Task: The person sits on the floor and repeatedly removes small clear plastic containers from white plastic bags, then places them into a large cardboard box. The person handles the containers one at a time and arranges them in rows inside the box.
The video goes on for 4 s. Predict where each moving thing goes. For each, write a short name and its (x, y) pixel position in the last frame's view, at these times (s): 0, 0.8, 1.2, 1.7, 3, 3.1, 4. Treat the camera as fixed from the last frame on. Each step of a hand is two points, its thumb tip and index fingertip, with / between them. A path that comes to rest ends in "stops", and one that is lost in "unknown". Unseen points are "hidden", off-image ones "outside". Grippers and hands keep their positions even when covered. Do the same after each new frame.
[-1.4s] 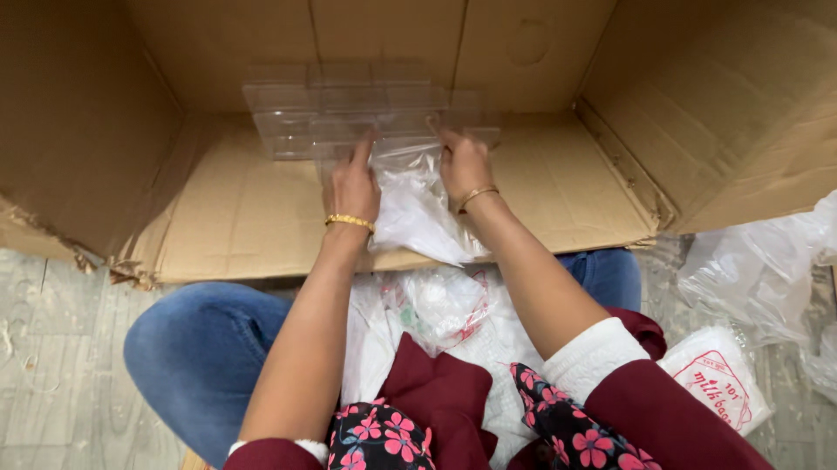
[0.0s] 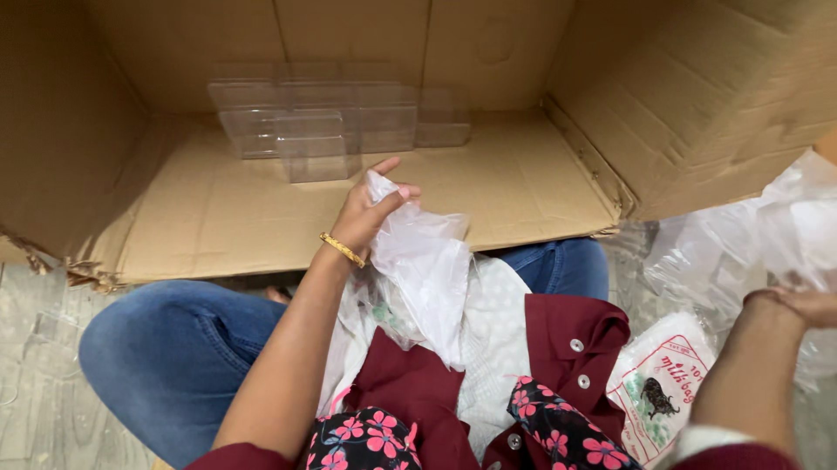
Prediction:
bunch of white plastic bags: (421, 272) (427, 274) (402, 243) (351, 214) (417, 260) (418, 262) (423, 272)
clear plastic container: (318, 145) (318, 145) (318, 145) (319, 142) (651, 220) (784, 228) hidden
thin translucent plastic bag: hidden hidden (424, 230) (335, 171) (644, 217) (780, 219) hidden
left hand: (405, 194)/(398, 161) (412, 191)/(417, 191) (381, 176)/(380, 192) (299, 159)/(289, 157) (406, 184)/(402, 164) (405, 188)/(404, 164) (420, 191)/(421, 194)
right hand: outside/(828, 245) (443, 212)/(445, 211) (469, 182)/(462, 212) (367, 135)/(345, 112) (692, 227)/(665, 202) (833, 257)/(809, 235) (447, 205)/(441, 202)

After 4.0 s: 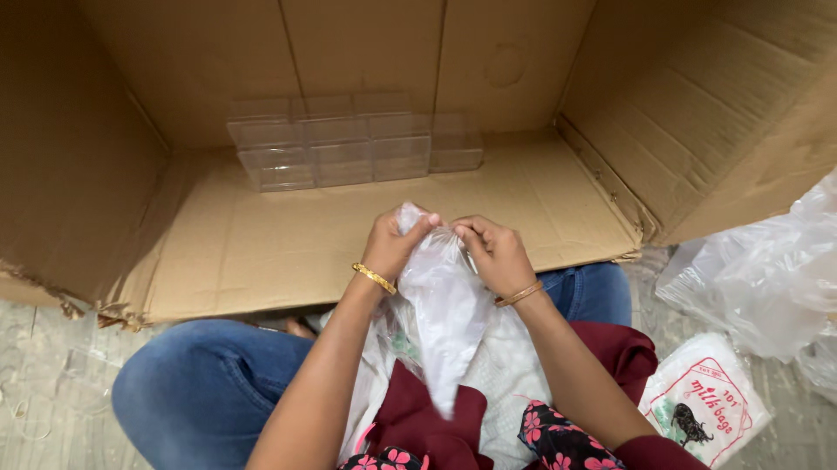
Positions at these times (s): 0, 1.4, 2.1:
bunch of white plastic bags: (441, 300) (414, 254) (415, 360)
clear plastic container: (400, 148) (412, 165) (460, 275)
thin translucent plastic bag: hidden (429, 227) (467, 286)
left hand: (436, 219)/(437, 222) (384, 174)/(375, 151) (419, 250)/(422, 237)
right hand: (463, 232)/(457, 229) (470, 185)/(447, 160) (477, 236)/(438, 252)

